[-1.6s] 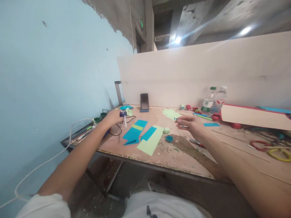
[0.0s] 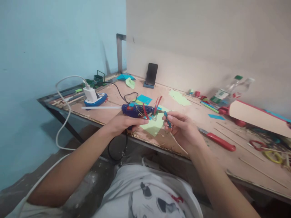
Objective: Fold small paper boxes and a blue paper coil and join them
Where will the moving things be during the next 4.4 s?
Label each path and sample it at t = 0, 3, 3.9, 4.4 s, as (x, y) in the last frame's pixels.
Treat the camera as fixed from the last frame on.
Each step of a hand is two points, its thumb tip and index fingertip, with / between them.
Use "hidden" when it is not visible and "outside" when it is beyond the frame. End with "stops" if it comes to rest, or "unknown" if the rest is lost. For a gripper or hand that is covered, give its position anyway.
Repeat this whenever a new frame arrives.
blue hot glue gun: (139, 111) hidden (112, 105) (112, 105)
blue folded paper coil: (167, 119) (210, 121) (205, 146) (188, 141)
small green paper box: (179, 115) (179, 115) (183, 136) (182, 138)
left hand: (149, 122)/(136, 127) (148, 108)/(149, 103) (189, 138)/(185, 128) (186, 139)/(184, 131)
right hand: (166, 117)/(167, 115) (212, 122)/(209, 122) (214, 155)/(212, 156) (196, 148)/(188, 146)

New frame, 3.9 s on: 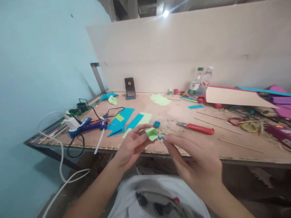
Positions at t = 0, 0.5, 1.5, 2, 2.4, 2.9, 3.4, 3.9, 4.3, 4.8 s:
blue folded paper coil: (161, 137) (154, 137) hidden hidden hidden hidden hidden hidden hidden hidden
small green paper box: (152, 134) (153, 136) (152, 137) (151, 140) stops
left hand: (151, 135)/(152, 127) (152, 137)/(152, 129) (151, 134)/(153, 132) (152, 134)/(153, 135) (152, 133)/(153, 136) (152, 133)/(152, 136) (153, 133)/(154, 136) (152, 133)/(153, 136) (152, 134)/(150, 136) (153, 135)/(153, 134)
right hand: (170, 143)/(165, 144) (161, 141)/(155, 142) (161, 137)/(155, 149) (163, 137)/(157, 149) (164, 141)/(163, 152) (164, 137)/(158, 145) (163, 146)/(162, 149) (163, 143)/(164, 152) (159, 144)/(161, 149) (157, 144)/(163, 150)

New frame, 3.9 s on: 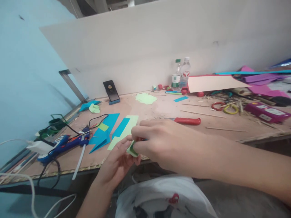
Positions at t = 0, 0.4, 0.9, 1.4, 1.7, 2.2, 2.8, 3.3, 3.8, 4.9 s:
small green paper box: (133, 149) (133, 149) (132, 148) (132, 148) (133, 149) (133, 150) (133, 150) (131, 149) (131, 148) (132, 143)
left hand: (132, 141)/(135, 143) (133, 141)/(133, 144) (134, 143)/(136, 140) (134, 144)/(133, 146) (132, 140)/(135, 139) (135, 142)/(135, 140) (135, 141)/(134, 141) (134, 142)/(134, 140) (135, 142)/(134, 141) (127, 138)/(135, 142)
right hand: (145, 150)/(149, 159) (142, 151)/(145, 157) (140, 152)/(148, 157) (142, 150)/(144, 156) (141, 148)/(146, 155) (141, 150)/(142, 153) (142, 148)/(141, 153) (141, 151)/(142, 154) (139, 157)/(148, 160) (146, 136)/(148, 144)

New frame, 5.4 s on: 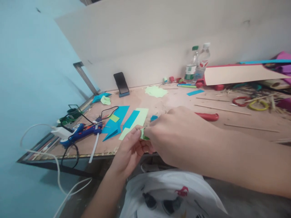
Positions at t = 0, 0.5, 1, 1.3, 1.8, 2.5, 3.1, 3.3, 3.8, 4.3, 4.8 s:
blue folded paper coil: hidden hidden hidden hidden (160, 134) (145, 144) (144, 148) (151, 151) (146, 151) (145, 151) (147, 145)
small green paper box: (145, 134) (148, 129) (149, 126) (148, 126) (145, 131) (140, 139) (142, 144) (143, 145) (145, 148) (144, 147) (144, 145)
left hand: (143, 130)/(143, 135) (143, 130)/(146, 131) (140, 130)/(148, 128) (140, 131)/(148, 128) (143, 132)/(140, 126) (137, 140)/(139, 131) (139, 143)/(141, 134) (138, 143)/(141, 135) (140, 147)/(143, 139) stops
right hand: (163, 139)/(164, 146) (166, 135)/(166, 141) (157, 135)/(165, 137) (155, 138)/(163, 137) (160, 141)/(149, 143) (155, 156)/(147, 152) (150, 150)/(143, 151) (153, 155)/(144, 155) (157, 149)/(150, 159) (157, 148)/(146, 155) (155, 145)/(148, 150)

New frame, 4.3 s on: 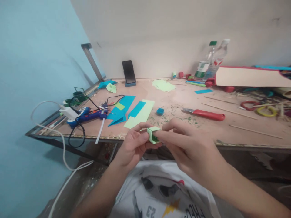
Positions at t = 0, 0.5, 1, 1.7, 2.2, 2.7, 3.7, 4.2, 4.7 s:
blue folded paper coil: (155, 138) (157, 133) hidden hidden hidden hidden (145, 125) (132, 127) (80, 147)
small green paper box: (154, 134) (154, 133) (153, 133) (149, 128) (153, 129) (151, 127) (141, 129) (132, 133) (82, 154)
left hand: (151, 133)/(152, 128) (153, 133)/(153, 126) (152, 132)/(151, 125) (147, 128)/(144, 128) (151, 131)/(147, 134) (150, 128)/(145, 126) (141, 131)/(141, 122) (136, 127)/(137, 128) (76, 146)/(82, 142)
right hand: (167, 137)/(155, 142) (165, 133)/(158, 137) (163, 133)/(158, 137) (154, 144)/(153, 133) (154, 143)/(152, 135) (160, 138)/(154, 132) (147, 126)/(147, 126) (133, 127)/(132, 127) (103, 119)/(103, 122)

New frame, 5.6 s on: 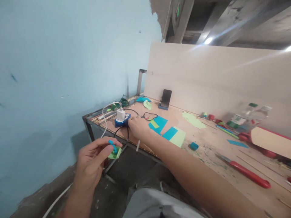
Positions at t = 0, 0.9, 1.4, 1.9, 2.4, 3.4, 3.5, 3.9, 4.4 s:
blue hot glue gun: hidden (149, 133) (146, 130) (149, 123) (181, 122) (198, 135) stops
blue folded paper coil: (113, 146) (126, 147) (126, 145) (130, 145) (150, 131) (169, 136) stops
small green paper box: (115, 153) (126, 154) (127, 153) (130, 151) (149, 135) (162, 146) stops
left hand: (113, 144)/(113, 143) (126, 144)/(126, 143) (128, 144)/(127, 142) (131, 142)/(131, 142) (154, 128)/(151, 128) (169, 140)/(167, 140) (169, 140)/(168, 141) (169, 139)/(168, 140) (169, 141)/(168, 142)
right hand: (132, 124)/(130, 125) (153, 134)/(150, 137) (145, 128)/(147, 134) (146, 122)/(147, 128) (176, 128)/(177, 126) (190, 143)/(196, 148) (189, 143)/(196, 149) stops

